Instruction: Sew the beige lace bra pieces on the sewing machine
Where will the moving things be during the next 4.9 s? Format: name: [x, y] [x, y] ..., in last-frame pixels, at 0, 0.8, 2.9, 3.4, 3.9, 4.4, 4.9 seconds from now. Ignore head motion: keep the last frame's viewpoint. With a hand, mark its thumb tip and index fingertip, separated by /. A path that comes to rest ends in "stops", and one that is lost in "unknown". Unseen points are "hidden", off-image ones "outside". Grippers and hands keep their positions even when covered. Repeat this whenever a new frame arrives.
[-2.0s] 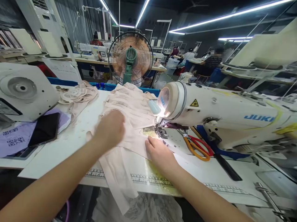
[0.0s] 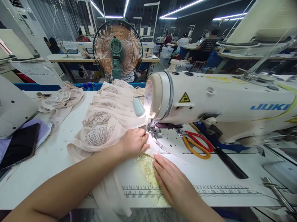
beige lace bra piece: [110, 137] [112, 137] [117, 154] [110, 172] [120, 160] [120, 160] [113, 139]
left hand: [149, 145]/[147, 139] [146, 146]/[148, 145] [109, 139]/[117, 130] [103, 133]/[99, 138] [139, 128]/[139, 131] [143, 132]/[142, 132] [148, 147]/[148, 138]
right hand: [158, 174]/[151, 164] [153, 168]/[147, 157] [147, 193]/[138, 195] [175, 163]/[166, 158] [147, 160]/[146, 154] [137, 162]/[136, 148] [152, 170]/[147, 156]

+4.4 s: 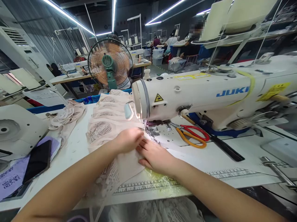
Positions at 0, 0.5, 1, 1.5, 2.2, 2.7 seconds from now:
beige lace bra piece: [123, 162] [114, 144] [115, 140] [114, 138] [112, 142] [111, 137]
left hand: [140, 133]/[141, 133] [147, 146]/[147, 138] [147, 145]/[147, 136] [146, 143]/[146, 135] [142, 147]/[149, 143] [142, 141]/[147, 141]
right hand: [139, 161]/[137, 149] [152, 166]/[147, 154] [152, 164]/[148, 154] [153, 163]/[148, 150] [152, 161]/[147, 146] [152, 161]/[147, 147]

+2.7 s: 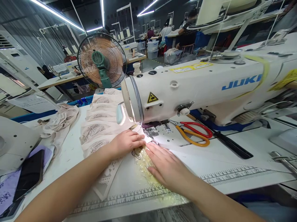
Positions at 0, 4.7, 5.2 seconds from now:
beige lace bra piece: [105, 143] [96, 129] [96, 129]
left hand: [139, 144]/[145, 143] [145, 148]/[145, 136] [144, 148]/[144, 137]

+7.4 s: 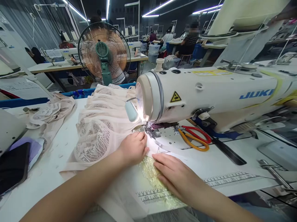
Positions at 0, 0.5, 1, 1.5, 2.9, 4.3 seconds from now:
beige lace bra piece: [106, 148] [107, 146] [108, 147] [108, 146] [106, 151] [118, 164]
left hand: [148, 148]/[147, 138] [146, 146]/[147, 144] [147, 156]/[149, 154] [146, 153]/[151, 151] [135, 144]/[138, 138] unknown
right hand: [161, 174]/[153, 166] [155, 168]/[147, 159] [161, 169]/[151, 168] [161, 168]/[151, 168] outside/[116, 206] [145, 163]/[141, 154]

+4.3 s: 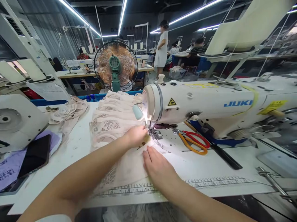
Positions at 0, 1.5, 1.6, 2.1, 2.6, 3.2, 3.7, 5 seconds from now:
beige lace bra piece: [123, 159] [121, 143] [122, 142] [122, 140] [122, 139] [125, 136] [125, 136] [113, 130]
right hand: [147, 161]/[144, 153] [160, 164]/[153, 156] [160, 165]/[153, 158] [159, 162]/[153, 154] [160, 163]/[153, 155] [159, 162]/[153, 151] [159, 161]/[153, 150] unknown

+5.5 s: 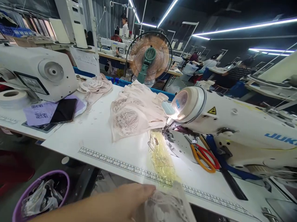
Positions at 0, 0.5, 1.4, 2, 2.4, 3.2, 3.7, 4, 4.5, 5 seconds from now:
beige lace bra piece: [165, 205] [145, 181] [124, 131] [129, 131] [129, 130] [129, 129] [132, 131] [133, 130] [133, 128] [132, 142]
left hand: outside/[158, 194] [137, 156]/[142, 146] [158, 146]/[159, 140] [162, 145]/[161, 140] [165, 143]/[164, 138] [164, 143]/[162, 139] [159, 146]/[163, 145] [160, 146]/[163, 144] [159, 142]/[161, 140] [156, 134]/[158, 132]

